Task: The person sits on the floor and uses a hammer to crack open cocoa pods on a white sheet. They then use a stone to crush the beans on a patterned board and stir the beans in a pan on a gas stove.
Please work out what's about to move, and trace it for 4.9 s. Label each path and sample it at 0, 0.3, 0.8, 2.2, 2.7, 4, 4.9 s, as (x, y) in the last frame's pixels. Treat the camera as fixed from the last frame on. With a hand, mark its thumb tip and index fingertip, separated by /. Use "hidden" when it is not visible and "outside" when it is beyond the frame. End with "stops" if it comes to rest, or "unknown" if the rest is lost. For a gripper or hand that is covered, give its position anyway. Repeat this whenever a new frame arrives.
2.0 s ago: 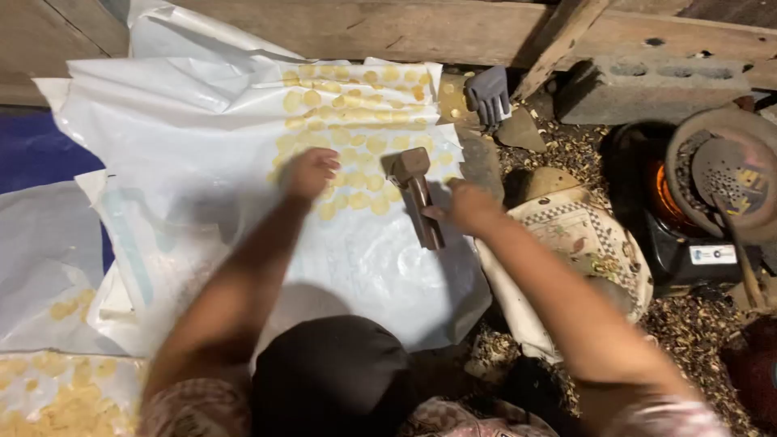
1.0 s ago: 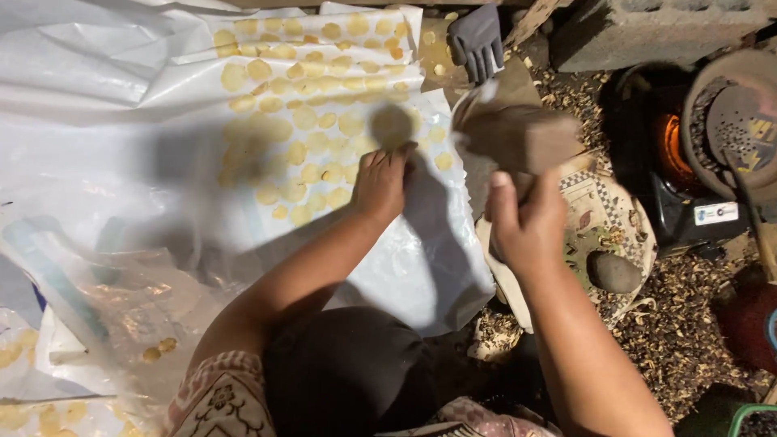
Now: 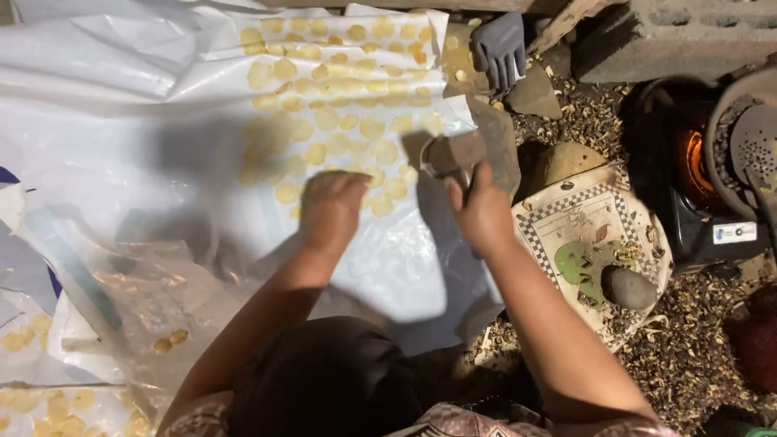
metal hammer: (459, 165) (483, 157) (431, 191) (428, 203) (387, 229) (412, 224) (412, 224)
perforated metal ladle: (760, 185) (760, 185) (760, 185) (760, 185) (760, 185) outside outside
white plastic sheet with yellow chips: (285, 188) (285, 188) (285, 188) (285, 188) (285, 176) (374, 160) (374, 160)
left hand: (368, 187)/(372, 182) (405, 196)/(405, 186) (368, 203)/(344, 170) (373, 192)/(344, 156) (329, 144)/(301, 101) (245, 257)/(266, 231) (251, 260)/(265, 216)
right hand: (449, 186)/(476, 179) (460, 184)/(486, 168) (422, 211)/(444, 207) (422, 219)/(448, 209) (386, 249)/(406, 235) outside outside

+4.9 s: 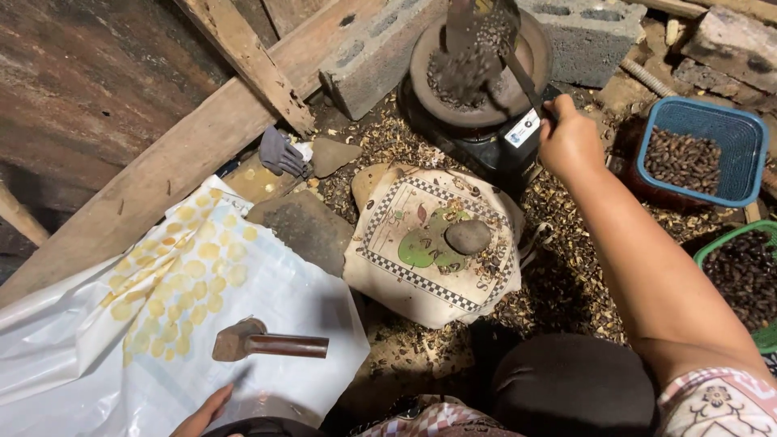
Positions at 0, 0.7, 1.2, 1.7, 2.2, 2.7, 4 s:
perforated metal ladle: (507, 58) (501, 63) (489, 64) (516, 84) (515, 75) (500, 70) (505, 92)
left hand: (235, 429)/(233, 386) (239, 435)/(231, 389) outside/(229, 392) (227, 435)/(224, 388) (225, 435)/(219, 387) outside/(219, 392) outside/(211, 390)
right hand: (552, 128)/(553, 112) (540, 133)/(539, 121) (534, 130)/(536, 115) (555, 138)/(556, 133) (538, 136)/(545, 122) (535, 136)/(540, 122) (539, 144)/(542, 138)

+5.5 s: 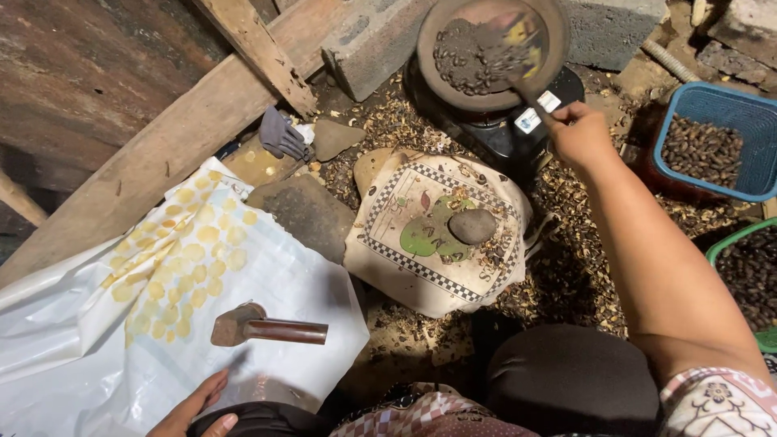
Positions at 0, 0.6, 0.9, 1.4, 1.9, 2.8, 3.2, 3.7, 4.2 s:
perforated metal ladle: (520, 83) (508, 49) (535, 63) (525, 54) (521, 77) (513, 90) (506, 84) (516, 79) (522, 36)
handful of small beans: hidden hidden hidden hidden hidden hidden hidden (487, 64) (493, 30)
left hand: (231, 421)/(227, 375) (233, 424)/(224, 375) (232, 423)/(225, 375) (232, 423)/(227, 376) (232, 424)/(225, 376) (236, 422)/(234, 382) (259, 421)/(256, 407) (394, 221)/(404, 220) (449, 58)/(458, 75)
right hand: (550, 127)/(549, 127) (550, 129)/(552, 110) (562, 125)/(567, 118) (558, 127)/(565, 116) (558, 127)/(555, 128) (557, 143)/(551, 138) (556, 141)/(552, 134) (559, 137)/(560, 127) (585, 129)/(584, 112)

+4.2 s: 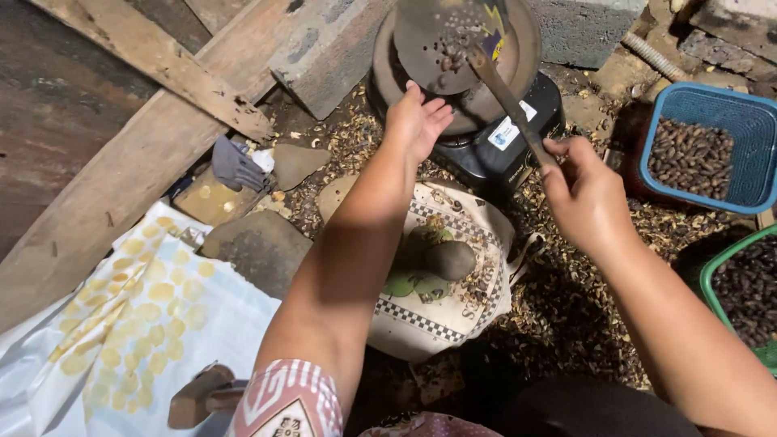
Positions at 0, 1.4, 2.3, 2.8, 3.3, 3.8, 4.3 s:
perforated metal ladle: (481, 66) (506, 86) stops
round grey stone: (450, 260) (443, 245) (418, 233) (414, 253) (407, 236) (402, 248) (396, 244)
left hand: (407, 81)/(421, 95) (411, 252)/(411, 244) (396, 255)/(390, 250) (398, 258)/(389, 247) (393, 255)/(389, 249) (401, 275)/(366, 249) (399, 269)/(369, 242)
right hand: (551, 167)/(550, 147) (439, 267)/(442, 238) (415, 246)/(416, 223) (415, 265)/(410, 238) (406, 251)/(404, 226) (405, 263)/(398, 234) (398, 257)/(395, 233)

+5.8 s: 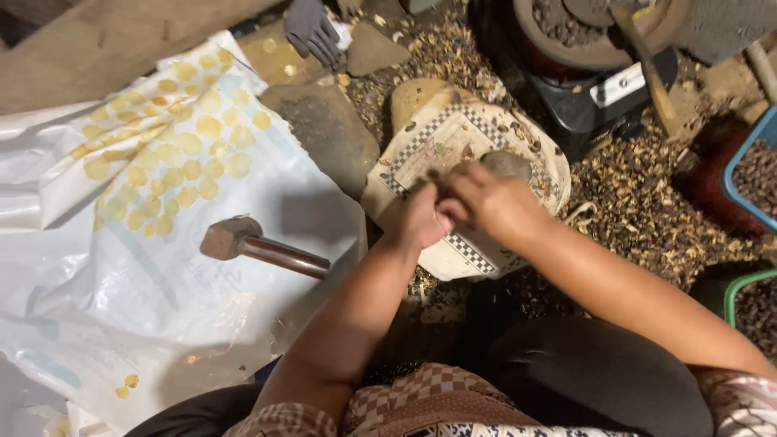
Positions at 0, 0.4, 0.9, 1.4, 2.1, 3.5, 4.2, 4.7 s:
metal hammer: (260, 248) (260, 248) (251, 247) (204, 181) (222, 189) (197, 209) (167, 239) (179, 227)
handful of small beans: hidden (199, 143) hidden hidden (204, 243) (191, 275) hidden hidden
left hand: (446, 176)/(450, 178) (202, 122)/(218, 102) (223, 230)/(222, 221) (240, 205)/(232, 207) (209, 245)/(196, 236) (195, 275)/(182, 265) (195, 240)/(170, 224) (186, 256)/(173, 241)
right hand: (450, 199)/(453, 182) (386, 163)/(375, 170) (275, 262)/(292, 242) (229, 201)/(252, 192) (253, 203)/(275, 187) (230, 216)/(254, 201) (217, 239)/(230, 228) (213, 229)/(239, 208)

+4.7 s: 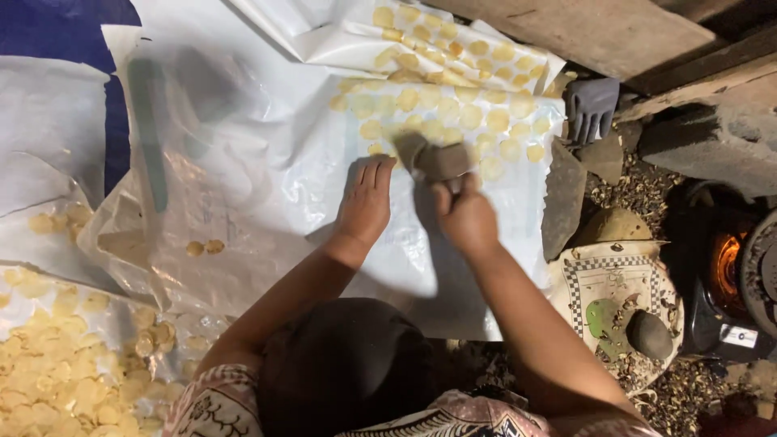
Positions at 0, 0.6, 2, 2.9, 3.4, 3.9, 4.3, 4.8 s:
metal hammer: (447, 171) (440, 185) (521, 258) stops
perforated metal ladle: (771, 269) (771, 269) outside (741, 283) outside (734, 283) (748, 283) (731, 284)
left hand: (384, 179)/(393, 160) (388, 175)/(360, 139) (363, 264)/(390, 244) (383, 296)/(405, 243) (388, 288)/(411, 248) (366, 284)/(386, 233) (356, 278)/(379, 230) (377, 284)/(402, 236)
right hand: (441, 186)/(468, 186) (432, 208)/(454, 205) outside (752, 338)/(745, 326) (771, 373)/outside (736, 343)/(734, 342) (745, 349)/(746, 347) (731, 346)/(733, 347)

